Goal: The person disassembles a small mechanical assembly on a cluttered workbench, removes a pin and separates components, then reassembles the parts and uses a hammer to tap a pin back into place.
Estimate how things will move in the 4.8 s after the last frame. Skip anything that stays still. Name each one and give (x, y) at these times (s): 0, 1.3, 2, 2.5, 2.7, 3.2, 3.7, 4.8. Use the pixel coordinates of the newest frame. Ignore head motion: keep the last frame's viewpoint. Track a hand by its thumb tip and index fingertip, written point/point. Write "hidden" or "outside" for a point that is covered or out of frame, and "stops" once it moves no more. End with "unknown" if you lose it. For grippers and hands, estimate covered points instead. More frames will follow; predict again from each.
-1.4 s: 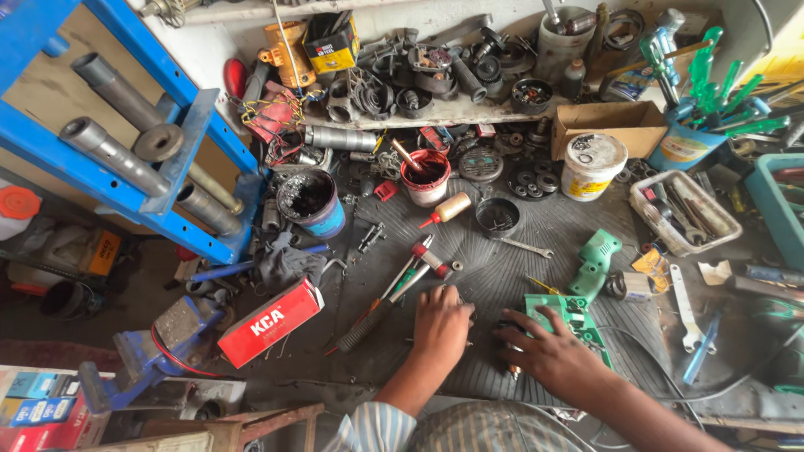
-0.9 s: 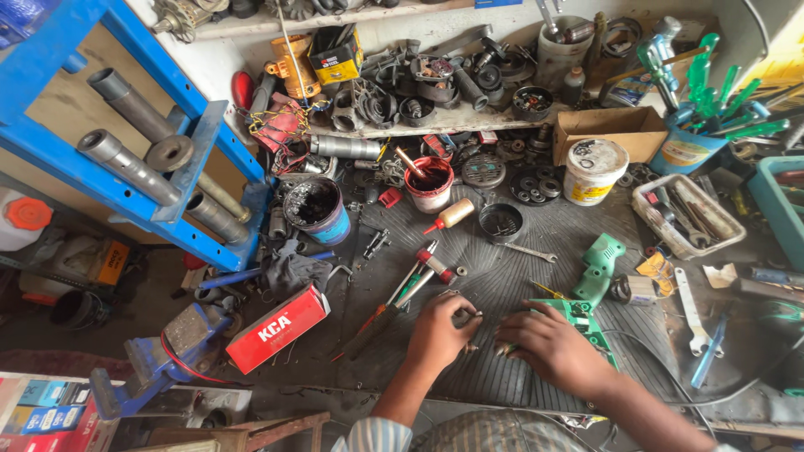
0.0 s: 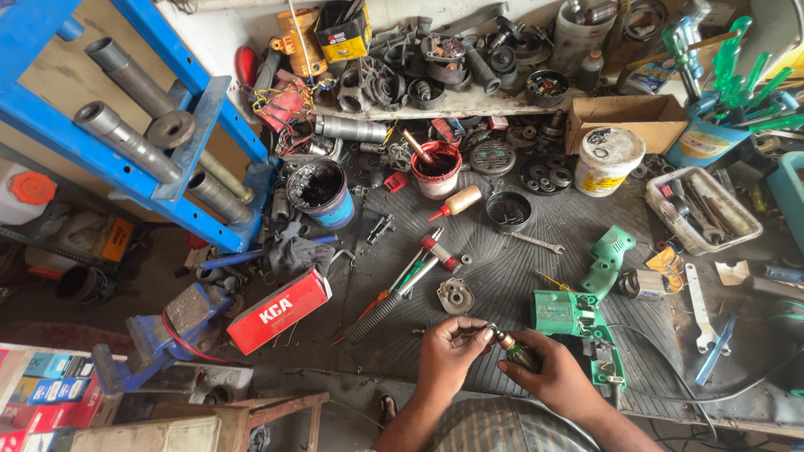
green motor armature with copper commutator: (516, 352) (509, 366) (536, 337) (542, 347) (535, 347) (508, 343) (514, 310) (520, 294)
small ball bearing: hidden hidden hidden hidden (503, 304) (505, 335) (519, 306) (522, 290)
left hand: (487, 333)/(487, 327) (511, 365)/(500, 353) (443, 314)/(440, 298) (489, 298)/(488, 289) (511, 314)/(505, 302) (506, 345)/(500, 328) (521, 317)/(513, 301) (401, 315)/(387, 283)
right hand: (500, 370)/(504, 344) (496, 379)/(497, 357) (511, 328)/(517, 344) (509, 349)/(526, 362) (505, 351)/(525, 363) (489, 345)/(495, 336) (496, 314)/(498, 296) (492, 299)/(516, 304)

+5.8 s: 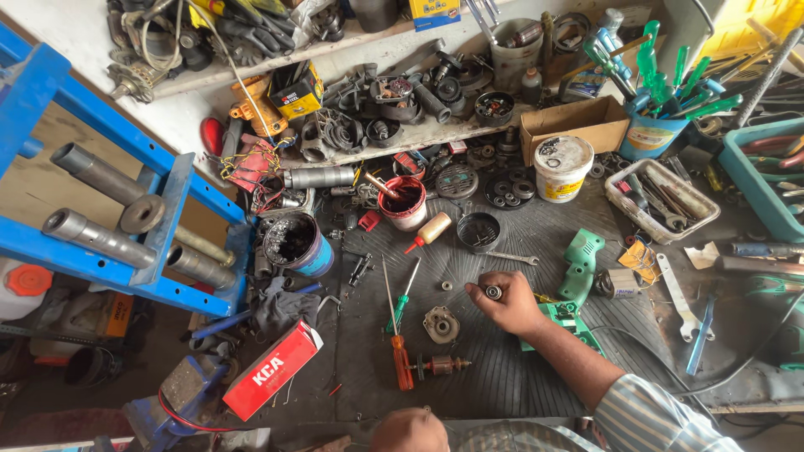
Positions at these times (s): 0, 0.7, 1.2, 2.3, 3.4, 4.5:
green motor armature with copper commutator: (492, 294) (498, 294) (503, 295) (502, 304) (450, 311) hidden
red-headed mallet with metal handle: hidden hidden (456, 334) (420, 336) (379, 314) (374, 333)
left hand: (434, 396)/(434, 381) (417, 400)/(425, 383) (454, 377)/(456, 373) (429, 374)/(433, 380) (382, 343)/(377, 330) outside
right hand: (470, 290)/(484, 297) (479, 287)/(486, 291) (488, 293)/(492, 291) (483, 300)/(492, 303) (451, 342)/(439, 323) outside

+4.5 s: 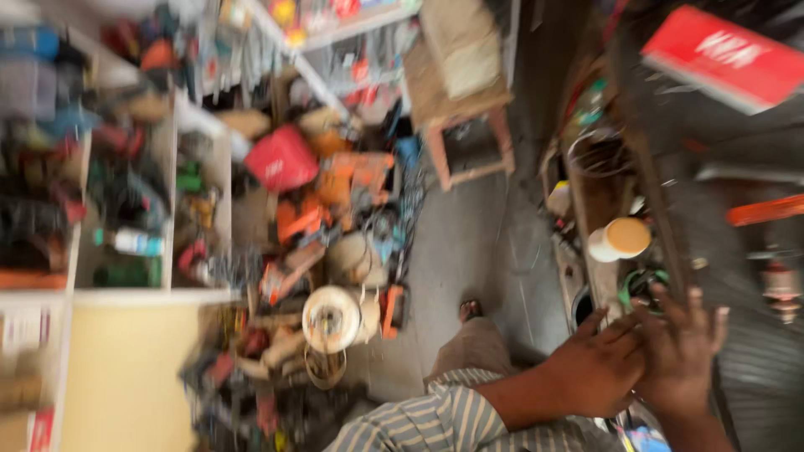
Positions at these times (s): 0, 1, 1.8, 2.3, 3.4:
left hand: (627, 393)/(636, 360) (386, 392)/(377, 363) (371, 353)/(370, 342) (378, 348)/(380, 334) (679, 278)/(681, 270)
right hand: (633, 331)/(637, 302) (389, 368)/(384, 342) (368, 306)/(372, 302) (423, 300)/(424, 299) (747, 293)/(762, 291)

